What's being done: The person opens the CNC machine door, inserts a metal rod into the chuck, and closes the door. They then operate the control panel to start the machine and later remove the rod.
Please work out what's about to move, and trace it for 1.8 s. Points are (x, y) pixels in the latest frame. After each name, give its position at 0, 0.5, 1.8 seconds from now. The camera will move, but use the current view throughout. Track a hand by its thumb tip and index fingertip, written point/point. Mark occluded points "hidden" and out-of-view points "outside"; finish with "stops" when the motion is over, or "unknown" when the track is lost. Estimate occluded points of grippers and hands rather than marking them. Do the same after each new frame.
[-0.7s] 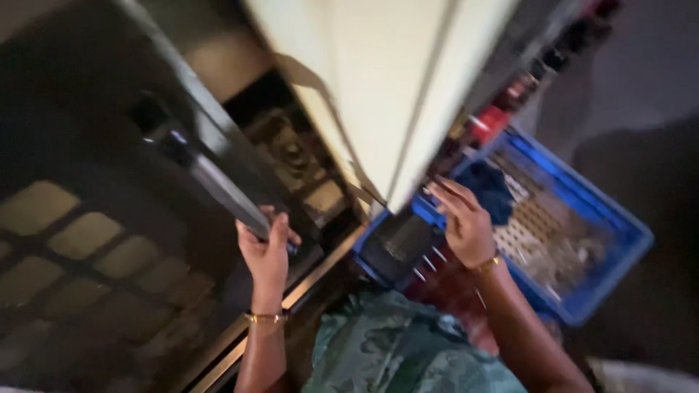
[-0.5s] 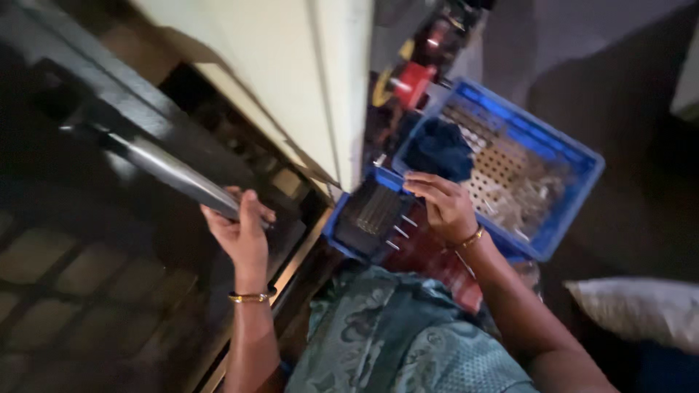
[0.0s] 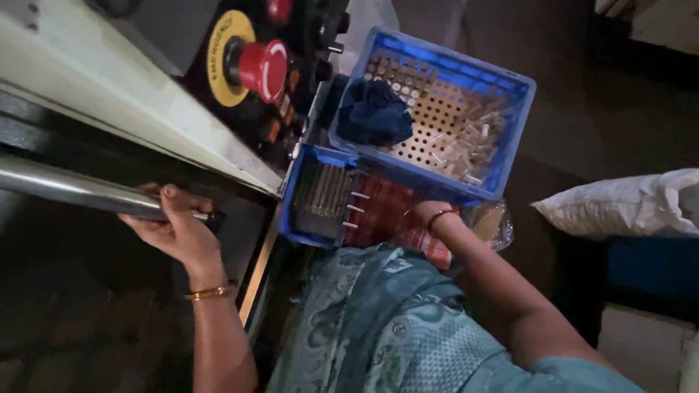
dark CNC machine door with metal handle: (82, 251) (87, 223) (87, 223)
left hand: (167, 185)/(145, 185) (212, 207)/(165, 199) (364, 281)/(369, 275)
right hand: (413, 210)/(409, 198) (403, 204)/(401, 188) (367, 273)/(361, 269)

